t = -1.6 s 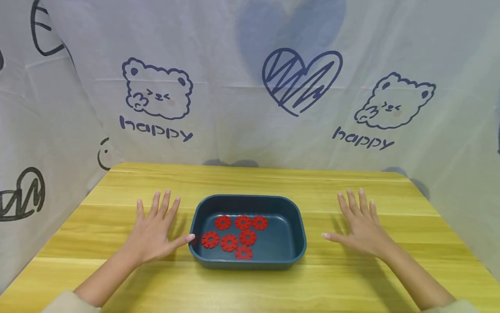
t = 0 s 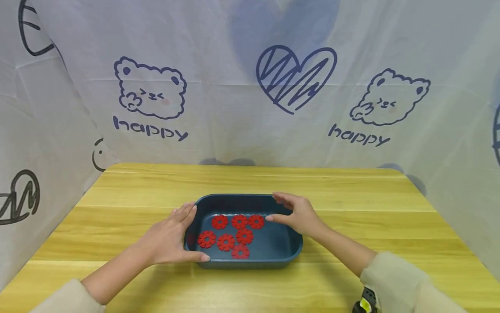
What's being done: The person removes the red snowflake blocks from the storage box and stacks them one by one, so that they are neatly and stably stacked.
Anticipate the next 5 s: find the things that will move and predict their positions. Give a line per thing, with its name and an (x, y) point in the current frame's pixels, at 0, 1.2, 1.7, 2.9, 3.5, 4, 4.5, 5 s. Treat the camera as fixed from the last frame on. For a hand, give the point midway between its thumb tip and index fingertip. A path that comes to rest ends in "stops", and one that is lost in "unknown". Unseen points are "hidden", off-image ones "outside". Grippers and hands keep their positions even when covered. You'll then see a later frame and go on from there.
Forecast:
red snowflake block: (256, 222) (256, 222) (256, 223) (256, 223) (253, 216) (255, 212) (267, 207) (280, 208)
right hand: (268, 203) (257, 218) (258, 220) (258, 223) (254, 215) (257, 212) (268, 207) (280, 210)

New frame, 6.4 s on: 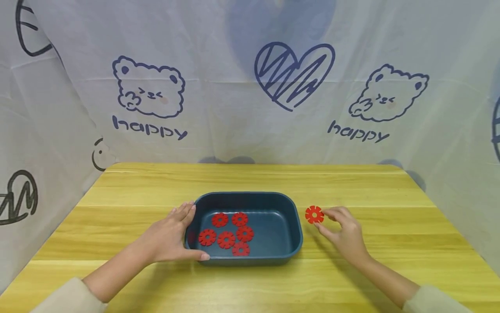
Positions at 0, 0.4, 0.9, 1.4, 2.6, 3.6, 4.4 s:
red snowflake block: (314, 215) (318, 225) (323, 232) stops
right hand: (314, 217) (318, 226) (321, 232) (320, 233) (309, 200) (261, 190) (241, 204)

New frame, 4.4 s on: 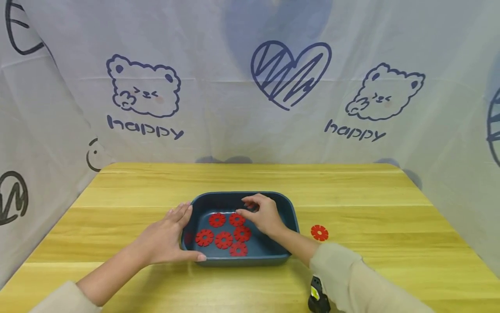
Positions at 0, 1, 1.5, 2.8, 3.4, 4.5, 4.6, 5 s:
red snowflake block: (237, 220) (237, 219) (236, 220) (237, 221) (241, 213) (262, 202) (264, 202) (276, 207)
right hand: (239, 204) (240, 216) (239, 216) (238, 217) (242, 210) (263, 202) (266, 203) (278, 208)

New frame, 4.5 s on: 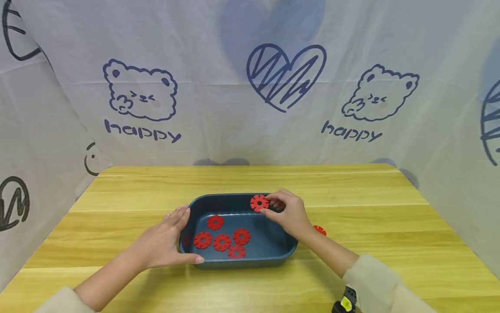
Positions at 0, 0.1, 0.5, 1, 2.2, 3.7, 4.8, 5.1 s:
red snowflake block: (259, 203) (262, 203) (273, 209) (293, 210) (319, 229) (318, 233) stops
right hand: (260, 203) (264, 205) (275, 209) (292, 211) (317, 228) (316, 233) (316, 232) (320, 222)

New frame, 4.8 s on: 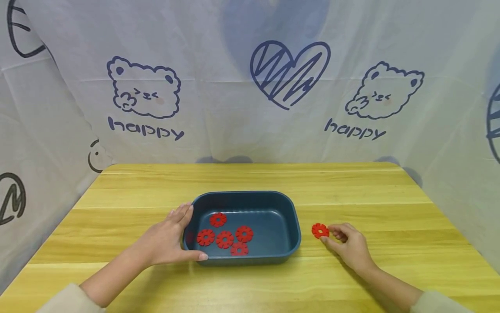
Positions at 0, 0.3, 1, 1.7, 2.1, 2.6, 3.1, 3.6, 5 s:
red snowflake block: (245, 235) (245, 235) (245, 235) (245, 235) (245, 235) (245, 235) (244, 233) (246, 231) (256, 213)
right hand: (318, 230) (323, 220) (295, 198) (258, 199) (245, 217) (246, 227) (246, 229) (247, 227) (257, 212)

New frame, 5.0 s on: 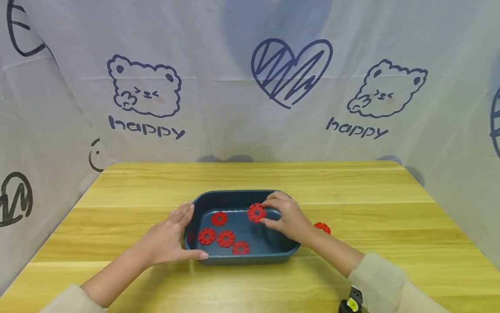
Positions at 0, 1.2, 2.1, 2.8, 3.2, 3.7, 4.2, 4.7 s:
red snowflake block: (257, 213) (295, 207) (318, 220) (322, 227) stops
right hand: (258, 211) (296, 207) (317, 220) (321, 226) stops

